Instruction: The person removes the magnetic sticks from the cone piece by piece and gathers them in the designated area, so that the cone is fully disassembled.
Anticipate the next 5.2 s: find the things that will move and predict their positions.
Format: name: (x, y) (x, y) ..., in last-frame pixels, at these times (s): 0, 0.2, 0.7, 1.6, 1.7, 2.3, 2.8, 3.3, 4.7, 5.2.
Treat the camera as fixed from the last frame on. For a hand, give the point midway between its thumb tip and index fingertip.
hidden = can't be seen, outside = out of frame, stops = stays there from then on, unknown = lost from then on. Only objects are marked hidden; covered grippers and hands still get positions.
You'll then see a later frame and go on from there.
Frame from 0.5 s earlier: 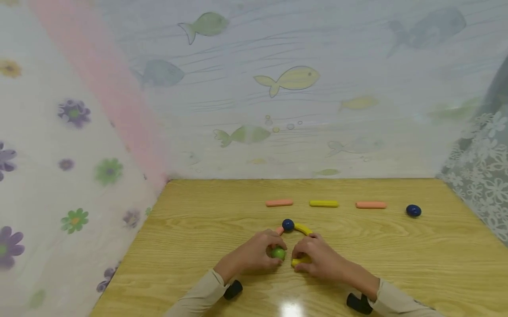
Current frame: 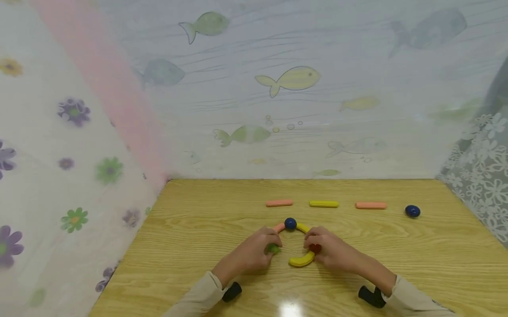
curved yellow magnetic stick: (302, 262) (302, 262) (304, 266) (294, 263) (291, 255) (281, 224) (279, 217) stops
red magnetic ball: (315, 248) (314, 248) (314, 252) (325, 261) (326, 262) (327, 265) (327, 265) (326, 271) (305, 280) (304, 276)
curved yellow magnetic stick: (305, 229) (306, 229) (306, 231) (318, 240) (319, 240) (321, 244) (320, 243) (322, 248) (323, 280) (323, 279)
dark blue magnetic ball: (291, 224) (292, 224) (294, 226) (304, 232) (305, 232) (306, 235) (307, 235) (309, 239) hidden hidden
curved salmon-pink magnetic stick: (278, 228) (279, 227) (278, 229) (287, 233) (287, 233) (289, 236) (289, 235) (291, 237) (321, 240) (327, 240)
green magnetic ball: (273, 248) (274, 248) (277, 248) (277, 248) (277, 248) (277, 248) (277, 248) (280, 252) (304, 234) (311, 234)
left hand: (275, 250) (278, 251) (297, 269) (287, 265) (284, 258) (276, 226) (276, 217) (276, 215) (309, 282) (307, 277)
right hand: (308, 254) (308, 253) (308, 256) (317, 264) (318, 265) (319, 269) (323, 264) (324, 265) (315, 284) (316, 282)

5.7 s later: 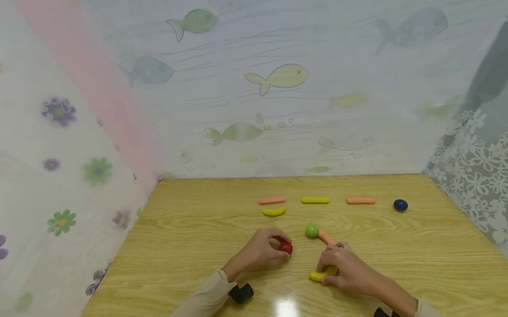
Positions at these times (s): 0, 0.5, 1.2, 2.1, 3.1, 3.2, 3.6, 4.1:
red magnetic ball: (286, 248) (291, 221) (300, 212) stops
curved yellow magnetic stick: (322, 276) (323, 276) (324, 275) (324, 275) (321, 276) (318, 275) (307, 273) (301, 273)
dark blue magnetic ball: hidden hidden (336, 260) (336, 260) (334, 260) (333, 260) (326, 264) (320, 272)
curved salmon-pink magnetic stick: (327, 239) (327, 238) (326, 238) (326, 238) (326, 238) (326, 238) (326, 242) (330, 261)
green magnetic ball: (312, 231) (312, 231) (311, 231) (311, 232) (312, 231) (312, 230) (315, 232) (323, 239)
left hand: (289, 249) (294, 222) (302, 212) (303, 209) (299, 210) (298, 211) (301, 231) (300, 267)
right hand: (315, 279) (316, 279) (321, 272) (322, 271) (322, 269) (322, 268) (324, 263) (321, 269)

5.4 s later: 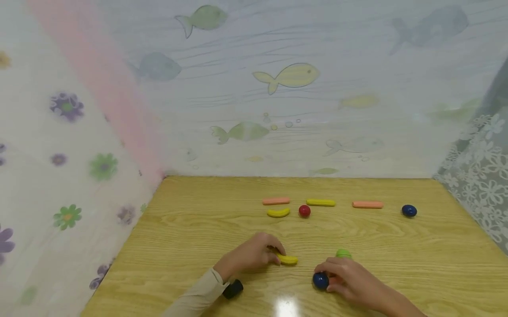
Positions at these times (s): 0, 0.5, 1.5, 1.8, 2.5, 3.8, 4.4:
curved yellow magnetic stick: (285, 260) (284, 231) (284, 226) (284, 226) (279, 227) stops
dark blue magnetic ball: (321, 280) (321, 280) (320, 280) (320, 280) (314, 274) (308, 270) (300, 242)
left hand: (282, 259) (282, 231) (282, 227) (282, 226) (304, 257) (312, 275) (304, 244)
right hand: (316, 281) (317, 281) (321, 278) (326, 276) (335, 279) (326, 285) (333, 283)

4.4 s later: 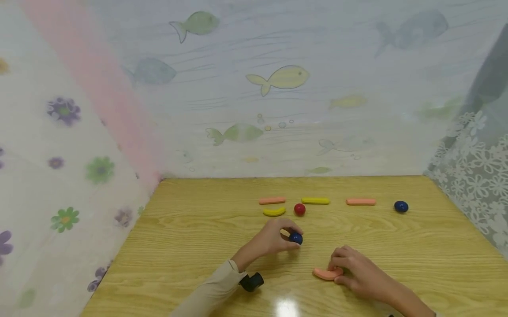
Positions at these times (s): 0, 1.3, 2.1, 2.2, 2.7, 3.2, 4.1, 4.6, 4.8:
dark blue magnetic ball: (295, 239) (303, 219) stops
green magnetic ball: hidden hidden hidden hidden hidden (346, 266) (346, 261) (347, 260) (354, 258)
left hand: (299, 241) (307, 220) (305, 218) (305, 218) (305, 218) (307, 220) (321, 272) (325, 272) (319, 266)
right hand: (328, 278) (328, 280) (327, 279) (327, 279) (328, 279) (331, 276) (336, 265) (338, 264) (343, 260)

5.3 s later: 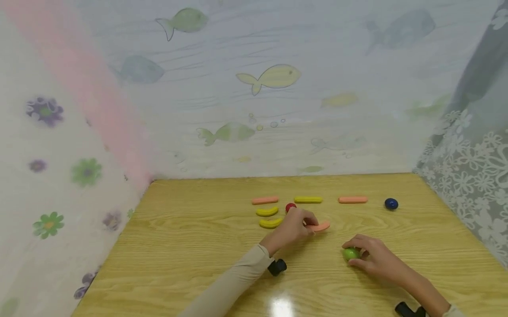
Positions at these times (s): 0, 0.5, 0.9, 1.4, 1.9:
curved salmon-pink magnetic stick: (319, 227) (325, 212) stops
green magnetic ball: (352, 254) (354, 254) (354, 254) (354, 253) (350, 233)
left hand: (315, 231) (320, 213) (319, 213) (317, 210) (314, 208)
right hand: (341, 255) (342, 254) (343, 254) (343, 252) (343, 235)

